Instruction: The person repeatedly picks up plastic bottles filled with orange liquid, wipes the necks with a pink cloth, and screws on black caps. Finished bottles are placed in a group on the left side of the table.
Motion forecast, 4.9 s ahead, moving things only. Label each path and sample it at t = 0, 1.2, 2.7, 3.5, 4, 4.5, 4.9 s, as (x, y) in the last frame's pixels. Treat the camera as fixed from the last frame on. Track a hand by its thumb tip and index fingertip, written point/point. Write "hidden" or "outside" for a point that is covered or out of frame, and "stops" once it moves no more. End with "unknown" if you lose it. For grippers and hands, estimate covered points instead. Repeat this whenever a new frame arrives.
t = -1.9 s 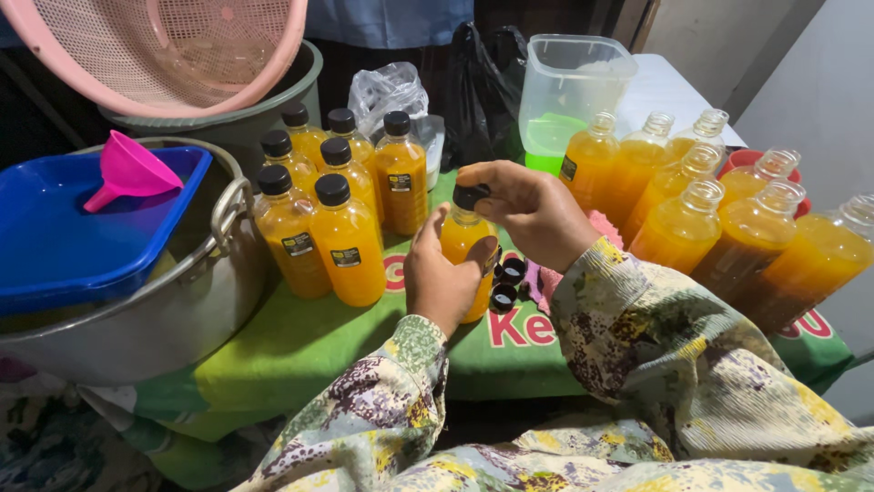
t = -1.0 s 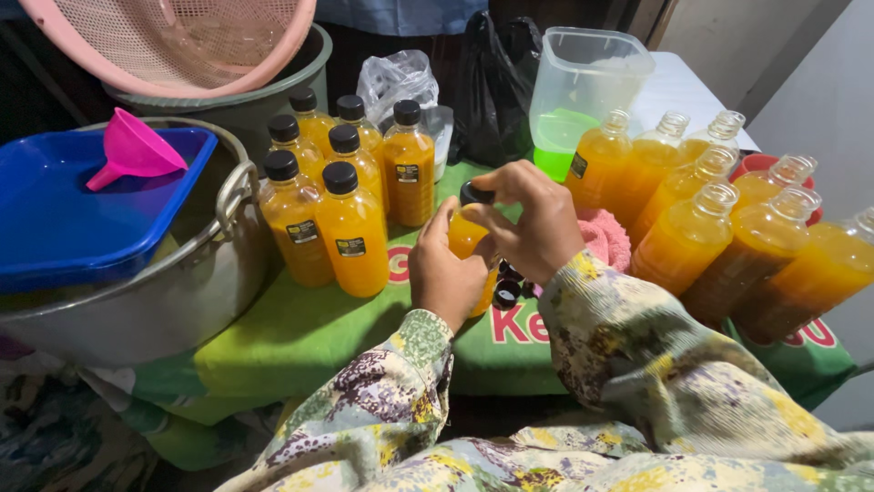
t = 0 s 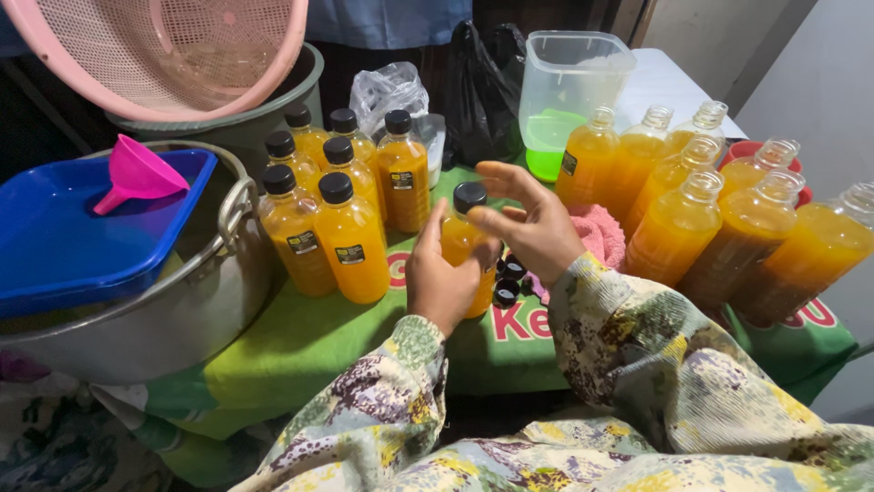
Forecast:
plastic bottle of orange juice: (467, 250) (413, 214) (401, 203) stops
plastic bottle of orange juice: (673, 232) (673, 232) (673, 232) (663, 222) (661, 227) (580, 186) (471, 236)
black bottle cap: (470, 195) (408, 160) (396, 148) stops
left hand: (492, 247)/(438, 204) (446, 309)/(406, 264) (447, 308)/(437, 283) (659, 261)/(633, 217) (662, 252)/(637, 213) (588, 217)/(563, 175) (485, 256)/(460, 221)
right hand: (479, 218)/(484, 177) (420, 259)/(445, 233) (577, 282)/(610, 262) (638, 276)/(691, 256) (646, 280)/(673, 260) (569, 240)/(595, 223) (474, 281)/(495, 261)

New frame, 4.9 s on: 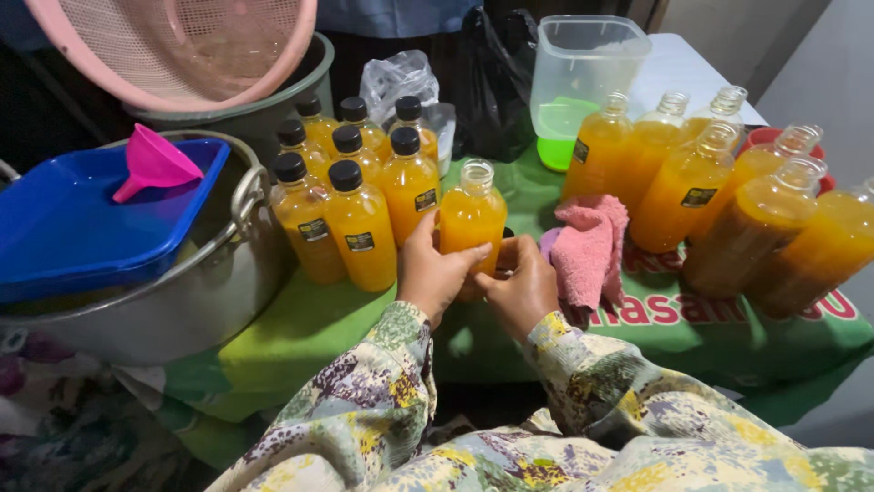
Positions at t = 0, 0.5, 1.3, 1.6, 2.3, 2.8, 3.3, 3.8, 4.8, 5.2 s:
plastic bottle of orange juice: (471, 225) (459, 234) (451, 231) stops
pink cloth: (589, 250) (589, 250) (589, 250) (589, 250) (579, 243) (567, 259) (537, 290) (543, 294) (554, 294) (555, 299)
black bottle cap: hidden hidden (524, 272) (533, 276) (531, 280) (523, 271) (543, 264) (540, 262) (534, 274) (539, 288)
left hand: (486, 246)/(461, 211) (475, 255)/(448, 216) (512, 280)/(515, 268) (518, 274)/(522, 269) (523, 276)/(525, 265) (515, 266)/(519, 257) (530, 248)/(536, 245) (524, 247)/(531, 250) (516, 264)/(527, 267) (531, 273)/(541, 274)
right hand: (476, 271)/(497, 251) (471, 287)/(494, 257) (552, 276)/(584, 258) (533, 292)/(547, 264) (541, 302)/(587, 275) (583, 256)/(587, 246) (534, 284)/(532, 253) (536, 284)/(536, 253) (553, 261)/(542, 252) (551, 258)/(547, 254)

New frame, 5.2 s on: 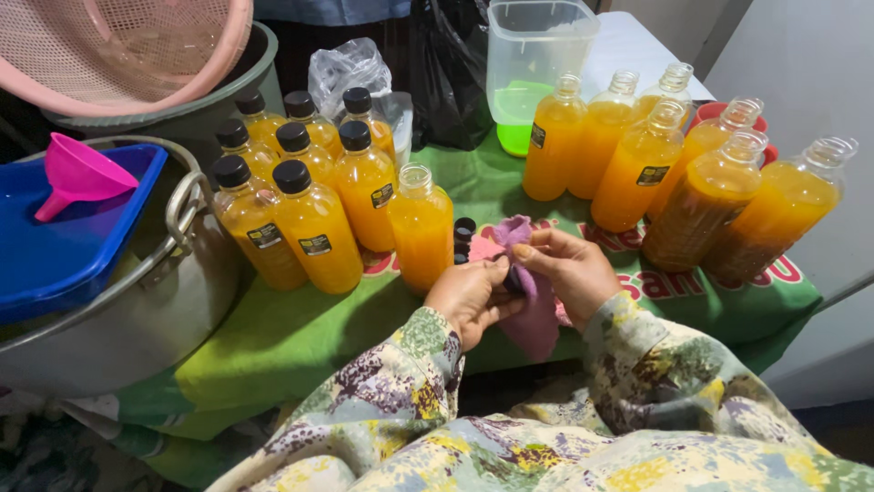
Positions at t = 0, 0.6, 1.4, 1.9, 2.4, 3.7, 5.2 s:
pink cloth: (527, 288) (516, 296) (519, 283) (543, 226) (534, 229) stops
black bottle cap: (512, 277) (509, 265) (505, 248) (501, 233) (467, 191) (414, 172) (413, 170)
left hand: (503, 263)/(513, 264) (507, 247)/(500, 247) (499, 230)/(500, 233) (511, 237)/(503, 216) (474, 197)/(457, 162) (421, 180)/(411, 155) (425, 203)/(405, 161)
right hand: (522, 247)/(517, 243) (519, 267)/(505, 252) (525, 261)/(526, 242) (539, 262)/(546, 257) (500, 192)/(484, 172) (431, 181)/(421, 163) (422, 175)/(417, 160)

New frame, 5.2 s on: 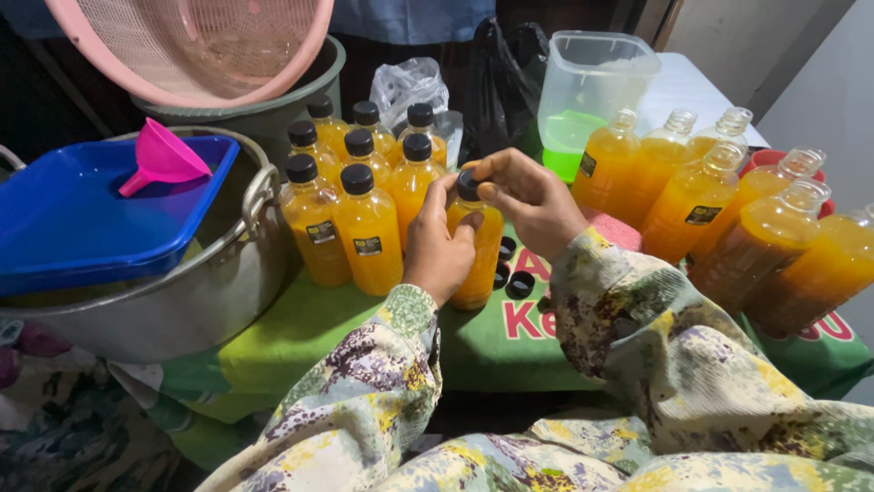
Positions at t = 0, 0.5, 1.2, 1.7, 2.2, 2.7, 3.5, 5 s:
plastic bottle of orange juice: (474, 246) (472, 250) (471, 253) (474, 255) (467, 249) (456, 246) (423, 245) (428, 242)
black bottle cap: (470, 184) (470, 188) (466, 194) (475, 194) (472, 192) (458, 190) (421, 191) (425, 186)
left hand: (476, 217)/(462, 176) (477, 218)/(458, 177) (476, 220)/(458, 182) (471, 222)/(458, 175) (473, 238)/(439, 192) (457, 309)/(424, 265) (438, 319)/(397, 271) (469, 345)/(462, 315)
right hand: (478, 190)/(474, 175) (470, 201)/(460, 174) (477, 202)/(461, 181) (455, 212)/(495, 175) (480, 211)/(490, 178) (472, 277)/(479, 252) (435, 296)/(456, 271) (491, 278)/(491, 256)

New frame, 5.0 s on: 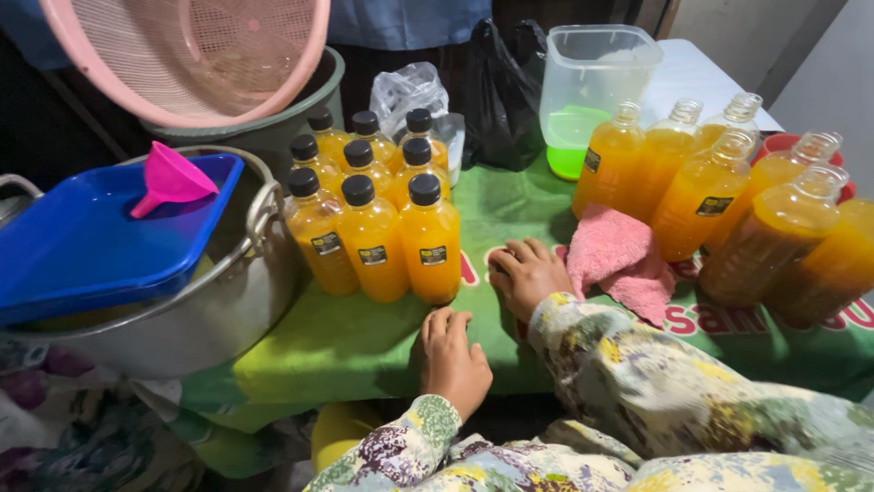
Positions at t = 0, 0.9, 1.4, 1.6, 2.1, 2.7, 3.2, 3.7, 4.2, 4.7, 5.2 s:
plastic bottle of darker orange juice: (773, 239) (798, 230) (809, 222) (805, 213) (845, 200) (628, 217) (574, 243) (561, 253) (565, 245) stops
pink cloth: (619, 260) (619, 260) (619, 260) (619, 260) (619, 260) (619, 260) (619, 260) (619, 260) (619, 260) (677, 255) (707, 234)
black bottle cap: (501, 274) (501, 274) hidden hidden hidden hidden hidden hidden hidden (590, 297) (648, 323)
left hand: (476, 348)/(468, 318) (600, 305)/(588, 269) (783, 260)/(761, 225) (783, 254)/(748, 207) (803, 267)/(776, 191) (601, 271)/(578, 203) (554, 292)/(527, 232) (530, 302)/(497, 273) (583, 326)/(581, 321) (595, 302)/(581, 293) (652, 325)/(642, 319)
right hand: (495, 279)/(494, 257) (769, 244)/(861, 228) (767, 266)/(840, 250) (747, 274)/(822, 250) (773, 246)/(838, 213) (586, 270)/(609, 232) (544, 288)/(573, 244) (603, 289)/(603, 270) (602, 301)/(608, 294) (649, 280)/(658, 274) (741, 185)/(735, 180)

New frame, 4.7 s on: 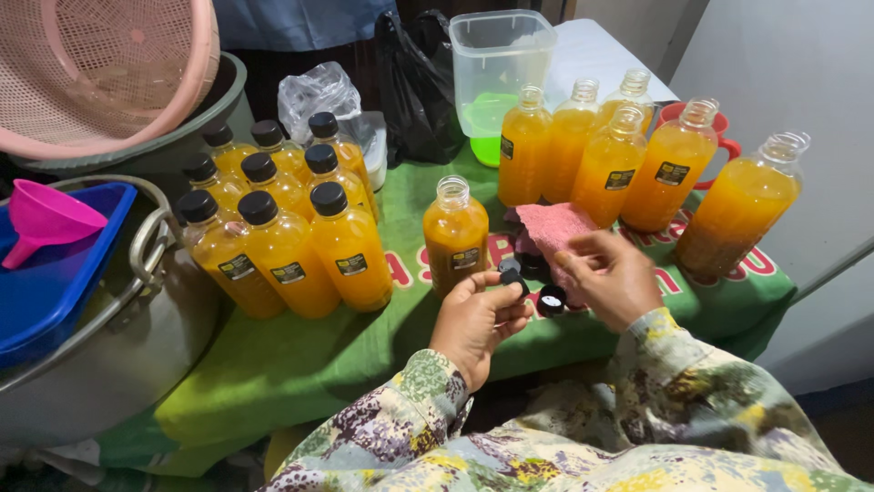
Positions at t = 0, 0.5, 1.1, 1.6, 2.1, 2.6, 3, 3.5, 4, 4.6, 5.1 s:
pink cloth: (557, 235) (581, 212) (642, 254) (549, 308) (541, 322) (531, 321) (537, 308) (541, 309) (547, 305) (541, 330) (522, 337)
black bottle cap: (513, 282) (570, 298) (548, 244) (524, 249) (517, 246) (515, 262) (504, 274) (527, 279) (536, 272) (534, 258) (527, 249)
left hand: (514, 286)/(502, 279) (569, 300)/(563, 295) (543, 251)/(543, 237) (518, 242)/(534, 242) (501, 226)/(519, 240) (508, 237)/(513, 247) (498, 258)/(518, 259) (510, 263)/(521, 261) (522, 261)/(536, 260) (542, 252)/(542, 263) (523, 228)/(529, 248)
right hand: (563, 259)/(572, 251) (627, 162)/(622, 157) (650, 167)/(641, 150) (536, 219)/(525, 207) (531, 268)/(516, 214) (527, 260)/(511, 226) (541, 252)/(526, 237) (539, 246)/(526, 239) (559, 250)/(544, 239) (539, 280)/(537, 268) (526, 281)/(532, 253)

